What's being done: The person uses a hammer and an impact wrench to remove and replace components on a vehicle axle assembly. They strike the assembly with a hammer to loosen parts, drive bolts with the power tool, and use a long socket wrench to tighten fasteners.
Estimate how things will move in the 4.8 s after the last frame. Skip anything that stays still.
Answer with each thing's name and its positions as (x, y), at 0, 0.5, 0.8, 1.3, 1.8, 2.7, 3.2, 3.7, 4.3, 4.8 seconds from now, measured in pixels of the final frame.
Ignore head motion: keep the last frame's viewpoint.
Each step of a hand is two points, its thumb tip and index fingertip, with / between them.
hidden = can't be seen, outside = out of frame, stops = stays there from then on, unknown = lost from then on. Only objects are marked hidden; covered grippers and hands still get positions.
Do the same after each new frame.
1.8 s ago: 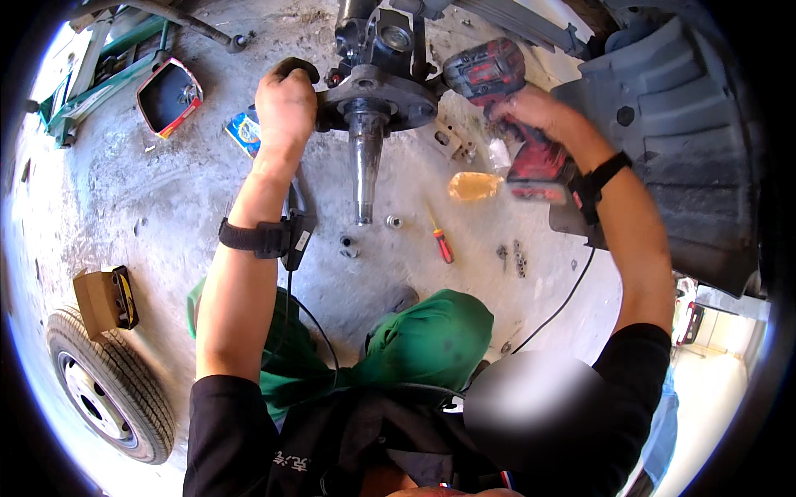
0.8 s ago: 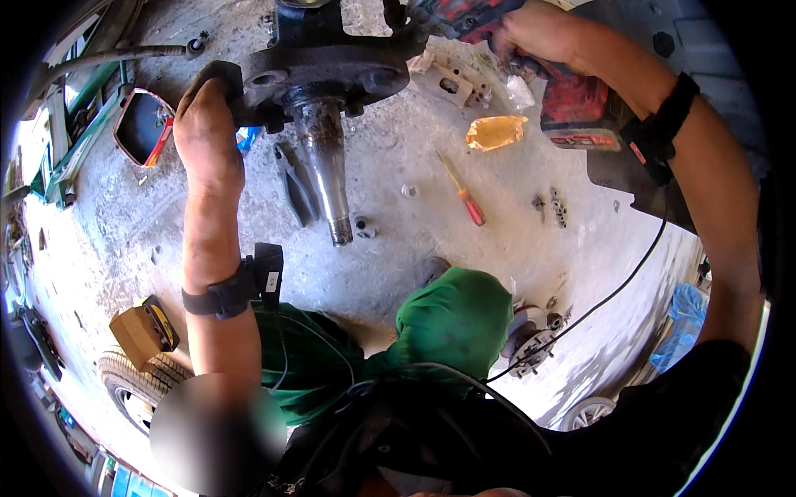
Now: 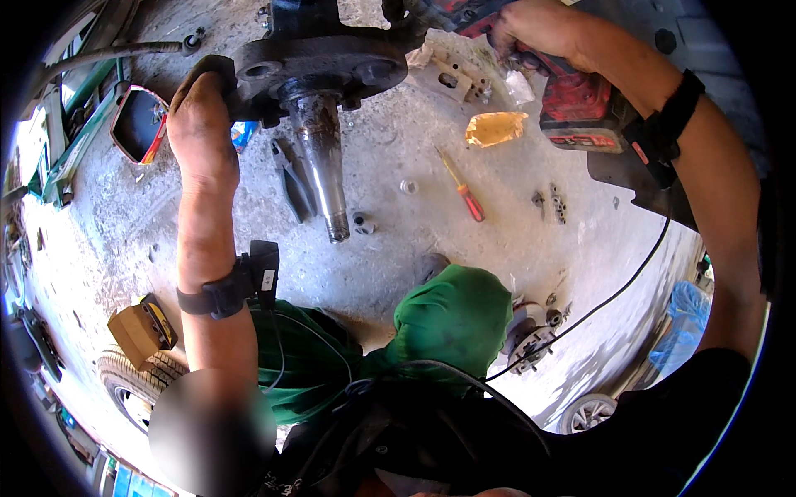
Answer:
red and black cordless impact wrench: (532, 58) (533, 61) (534, 61) (535, 59) (536, 60) (532, 58) (537, 62) (537, 63) (539, 64) (529, 41)
left hand: (229, 90)/(230, 71) (227, 92)/(230, 70) (230, 90)/(230, 66) (216, 92)/(222, 72) (229, 92)/(234, 66) (227, 89)/(226, 60) (225, 81)/(239, 58) (238, 90)/(240, 65) (219, 77)/(241, 65) (223, 65)/(237, 58)
right hand: (507, 56)/(508, 51) (510, 56)/(511, 52) (513, 53)/(514, 50) (513, 53)/(514, 48) (514, 53)/(515, 49) (511, 59)/(513, 53) (515, 61)/(518, 56) (515, 61)/(519, 56) (516, 60)/(521, 55) (497, 41)/(503, 43)

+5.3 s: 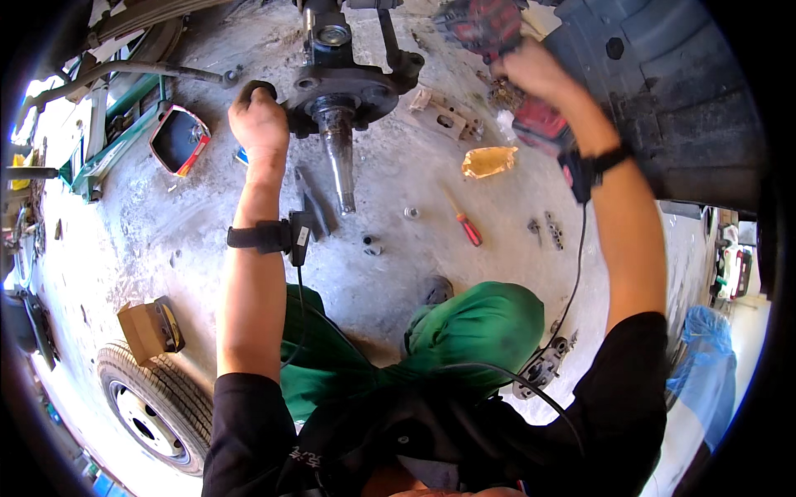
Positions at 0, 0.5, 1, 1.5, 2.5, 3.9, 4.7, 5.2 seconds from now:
red and black cordless impact wrench: (510, 68) (483, 207) (511, 168) stops
steering knuckle with spindle: (333, 94) (325, 100) (300, 105) (242, 159) (236, 170) (375, 84) (284, 112) (283, 117)
thin metal cotter pin: hidden hidden hidden hidden hidden (419, 149) (422, 83) (427, 80)
left hand: (261, 92)/(270, 90) (260, 95)/(264, 95) (234, 104)/(233, 90) (209, 140)/(195, 126) (210, 159)/(190, 141) (386, 159)/(418, 137) (226, 74)/(231, 61) (224, 76)/(231, 65)
right hand: (498, 75)/(500, 70) (474, 206)/(484, 193) (399, 71)/(408, 46) (508, 58)/(510, 55) (482, 191)/(489, 192) (423, 160)/(422, 142) (428, 88)/(427, 94) (430, 85)/(430, 86)

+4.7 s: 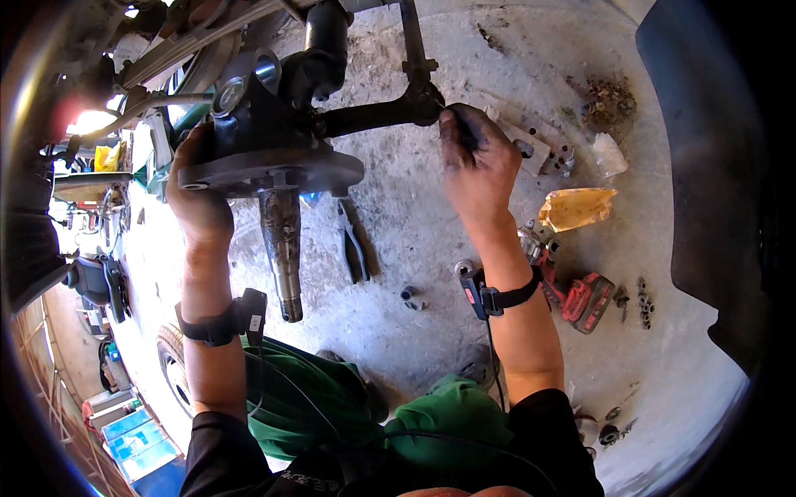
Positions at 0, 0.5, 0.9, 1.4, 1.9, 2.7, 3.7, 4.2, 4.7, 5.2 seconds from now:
steering knuckle with spindle: (269, 166) (269, 172) (265, 176) (268, 176) (271, 180) (271, 173) (276, 198) (283, 187) (279, 176) (233, 152)
thin metal cotter pin: (443, 108) (446, 104) (444, 107) (444, 102) (442, 101) (441, 99) (507, 203) (514, 197) (518, 202) (510, 201)
left hand: (179, 153)/(199, 124) (181, 152)/(197, 130) (177, 156)/(196, 135) (190, 160)/(195, 132) (184, 165)/(190, 135) (188, 162)/(194, 133) (197, 178)/(201, 149) (202, 180)/(218, 147) (221, 158)/(246, 137) (207, 139)/(245, 148)
right hand: (451, 116)/(453, 124) (450, 112)/(454, 113) (448, 114)/(458, 120) (450, 119)/(453, 114) (452, 105)/(454, 116) (447, 102)/(458, 111) (510, 209)/(514, 215) (514, 201)/(516, 200) stops

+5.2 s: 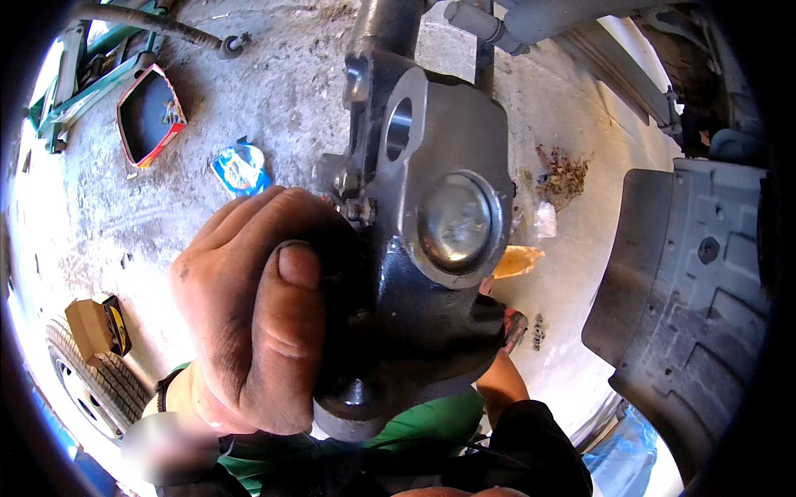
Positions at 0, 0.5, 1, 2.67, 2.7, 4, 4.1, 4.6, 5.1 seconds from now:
steering knuckle with spindle: (410, 311) (321, 291) (224, 288) (303, 188) (305, 190) stops
thin metal cotter pin: (457, 245) (452, 244) (454, 248) hidden hidden (500, 188) (502, 190) (503, 185) hidden
left hand: (319, 253)/(327, 233) (240, 353)/(186, 205) (136, 323)/(110, 204) (181, 156)/(198, 91) (182, 158)/(194, 86) (196, 161)/(196, 106) (213, 169)/(190, 103) (216, 174)/(192, 113) (157, 170)/(195, 94)
right hand: (467, 250)/(467, 248) (455, 251)/(459, 247) (457, 255)/(460, 252) (443, 256)/(444, 251) (434, 259)/(435, 253) (504, 202)/(502, 199) (507, 203)/(504, 201) (506, 199)/(503, 197) (500, 191)/(499, 187)

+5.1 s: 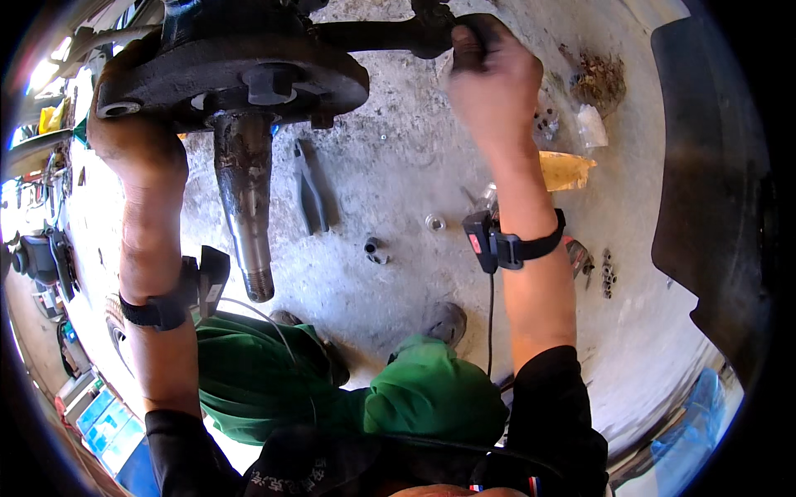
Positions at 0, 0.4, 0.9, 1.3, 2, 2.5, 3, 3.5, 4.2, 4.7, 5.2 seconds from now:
left hand: (121, 68)/(146, 32) (129, 63)/(149, 35) (122, 71)/(145, 40) (122, 73)/(144, 43) (133, 75)/(138, 42) (118, 75)/(141, 41) (126, 76)/(143, 42) (129, 77)/(132, 47) (123, 78)/(137, 47) (125, 80)/(133, 46) (146, 65)/(151, 38)
right hand: (460, 37)/(461, 35) (454, 36)/(460, 32) (459, 33)/(451, 37) (466, 43)/(466, 52) (464, 39)/(485, 44) (460, 37)/(468, 47) (466, 34)/(462, 49) (483, 25)/(481, 29) (464, 33)/(464, 28) (462, 25)/(463, 29) (459, 42)/(454, 48)

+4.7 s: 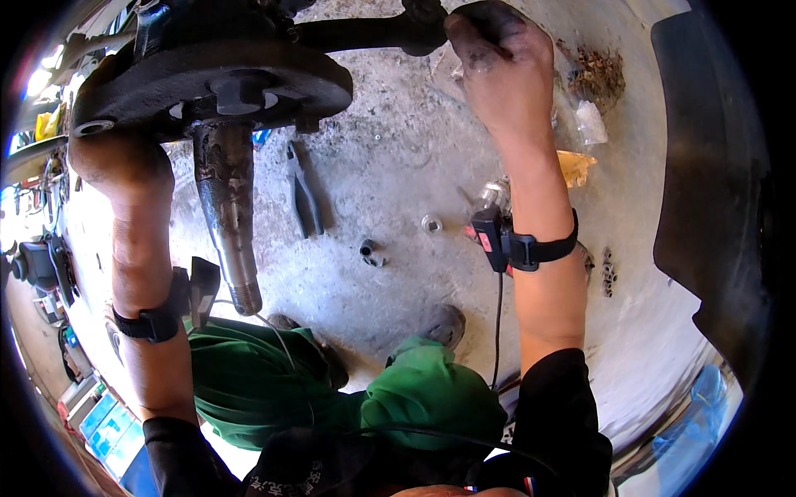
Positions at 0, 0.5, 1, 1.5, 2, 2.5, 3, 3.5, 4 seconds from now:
steering knuckle with spindle: (218, 84) (222, 80) (223, 83) (199, 100) (201, 90) (275, 133) (264, 151) (256, 86) (252, 74)
left hand: (110, 89)/(118, 54) (130, 72)/(136, 45) (140, 73)/(133, 51) (106, 97)/(111, 69) (91, 107)/(119, 67) (133, 165)/(146, 137) (147, 201)/(156, 177) (155, 93)/(169, 65) (145, 66)/(158, 40)
right hand: (455, 19)/(456, 23) (453, 37)/(448, 43) (474, 89)/(479, 96) (467, 155)/(476, 151) (464, 157)/(468, 149) (468, 147)/(478, 150) (440, 216)/(447, 207) (537, 214)/(541, 191) (504, 52)/(521, 26)

